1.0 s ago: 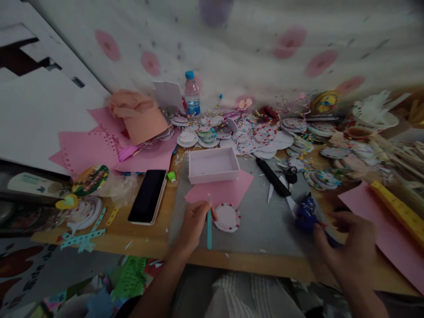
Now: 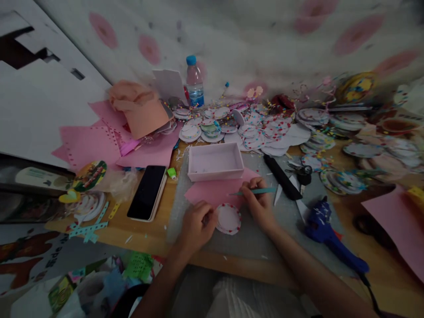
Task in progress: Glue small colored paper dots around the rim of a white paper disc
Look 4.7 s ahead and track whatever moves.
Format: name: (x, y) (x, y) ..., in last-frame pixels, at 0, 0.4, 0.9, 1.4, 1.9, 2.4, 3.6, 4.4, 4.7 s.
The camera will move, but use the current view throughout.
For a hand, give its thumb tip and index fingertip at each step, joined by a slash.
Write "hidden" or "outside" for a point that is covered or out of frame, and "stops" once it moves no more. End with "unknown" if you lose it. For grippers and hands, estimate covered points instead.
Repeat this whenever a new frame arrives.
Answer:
teal tweezers: (254, 192) (247, 195) (245, 198) (244, 199) (242, 188) (240, 195) (241, 195) (248, 187) (250, 181)
right hand: (244, 186)/(253, 189) (234, 193)/(244, 196) (233, 196)/(242, 199) (232, 197)/(242, 200) (234, 190)/(234, 189) (233, 199)/(231, 200) (233, 200)/(232, 202) (243, 191)/(239, 190) (251, 182)/(241, 182)

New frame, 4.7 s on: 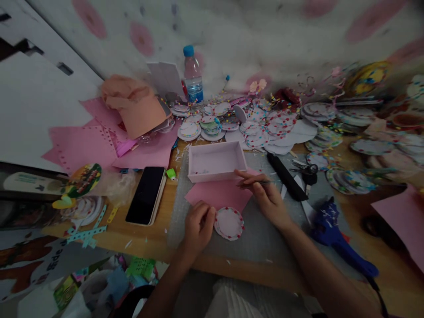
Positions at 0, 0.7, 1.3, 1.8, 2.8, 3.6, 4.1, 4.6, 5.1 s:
teal tweezers: (254, 184) (263, 187) (262, 189) (259, 191) (258, 192) (252, 185) (234, 188) (234, 189) (243, 186)
shallow white cardboard box: (217, 162) (218, 167) (224, 173) (223, 173) (223, 174) (217, 173) (226, 176) stops
left hand: (212, 209)/(215, 218) (202, 192)/(207, 190) (203, 201)/(211, 195) (201, 204)/(213, 193) (202, 205)/(212, 195) (203, 202)/(209, 196) stops
right hand: (255, 185)/(245, 185) (259, 187)/(248, 186) (255, 189)/(253, 185) (252, 189)/(248, 189) (257, 189)/(249, 190) (249, 186)/(241, 184) (228, 191)/(223, 186) (229, 192)/(225, 188) (234, 186)/(238, 186)

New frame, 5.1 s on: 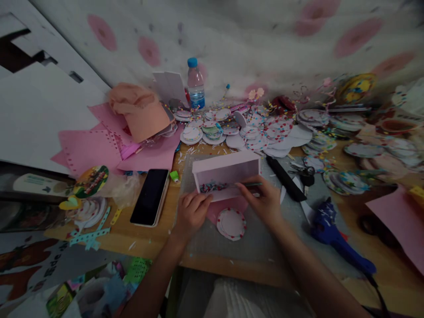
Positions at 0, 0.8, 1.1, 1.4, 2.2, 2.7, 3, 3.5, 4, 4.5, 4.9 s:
teal tweezers: (245, 185) (247, 186) (243, 192) (242, 190) (242, 189) (280, 203) (284, 235) (288, 238) (271, 240) (273, 242) (231, 254)
shallow white cardboard box: (226, 175) (225, 175) (225, 175) (226, 175) (228, 177) (222, 164) stops
left hand: (208, 202)/(214, 198) (207, 202)/(214, 197) (208, 202)/(214, 197) (209, 202)/(215, 198) (210, 203)/(215, 199) (208, 182)/(211, 174) (239, 229)/(243, 226) (218, 224)/(221, 235) (221, 226)/(227, 241) (222, 225)/(226, 241) (231, 232)/(242, 250)
right hand: (237, 186)/(241, 186) (238, 186)/(238, 188) (233, 192)/(235, 190) (231, 187)/(235, 188) (232, 184)/(239, 189) (275, 197)/(283, 203) (275, 227)/(285, 234) (287, 228)/(282, 235) (258, 235)/(269, 236) (260, 236)/(273, 242) (247, 272)/(233, 261)

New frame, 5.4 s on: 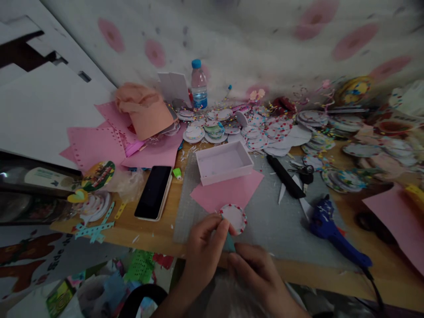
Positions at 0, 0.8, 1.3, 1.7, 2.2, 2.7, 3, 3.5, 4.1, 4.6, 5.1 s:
blue hot glue gun: (329, 229) (327, 228) (345, 226) (269, 212) (268, 212) (266, 212) (266, 213) (294, 217) (337, 225) (341, 227) (341, 227)
teal tweezers: (229, 239) (212, 234) (210, 229) (209, 228) (210, 227) (210, 228) (210, 228) (209, 231) (217, 236) (241, 246) (254, 195)
left hand: (229, 220)/(235, 239) (217, 212)/(216, 229) (223, 210)/(216, 225) (223, 211)/(217, 226) (224, 212)/(218, 227) (224, 213)/(219, 227) (224, 213)/(219, 228) (222, 212)/(217, 227) (220, 208)/(224, 226) (237, 212)/(238, 230) (215, 213)/(217, 224)
right hand: (231, 254)/(236, 284) (326, 234)/(332, 223) (309, 231)/(312, 232) (257, 220)/(266, 228) unknown

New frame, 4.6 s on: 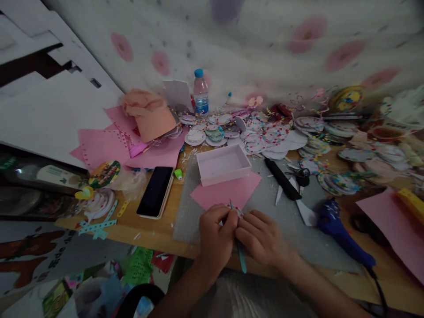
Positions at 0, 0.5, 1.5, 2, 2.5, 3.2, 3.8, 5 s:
teal tweezers: (238, 240) (251, 195) (247, 197) (256, 194) (250, 199) (250, 204) (256, 192) (251, 202)
left hand: (234, 209)/(235, 226) (214, 212)/(216, 222) (222, 212)/(225, 216) (221, 211)/(225, 217) (222, 211)/(225, 217) (222, 211)/(225, 216) (223, 210)/(222, 220) (221, 206)/(222, 212)
right hand: (239, 230)/(236, 241) (248, 189)/(256, 195) (242, 190)/(251, 197) (248, 188)/(259, 193) (240, 195)/(251, 199) (240, 199)/(250, 203) (247, 192)/(244, 191) (239, 205)/(235, 202)

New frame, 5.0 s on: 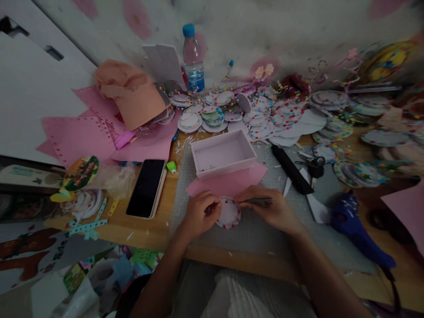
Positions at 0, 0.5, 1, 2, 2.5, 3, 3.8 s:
teal tweezers: (254, 201) (255, 201) (258, 198) (260, 173) (268, 203) (272, 191) (247, 185)
shallow white cardboard box: (223, 153) (223, 153) (223, 153) (223, 159) (224, 172) (223, 167) (225, 166)
left hand: (220, 205)/(221, 211) (220, 204)/(221, 210) (220, 205)/(220, 210) (195, 191)/(196, 185) (200, 190)/(194, 184) (202, 189)/(194, 180) (206, 189)/(195, 179)
right hand: (240, 205)/(236, 202) (240, 205)/(236, 202) (243, 203)/(240, 200) (247, 174)/(241, 168) (252, 201)/(246, 196) (256, 188)/(251, 184) (237, 184)/(238, 188)

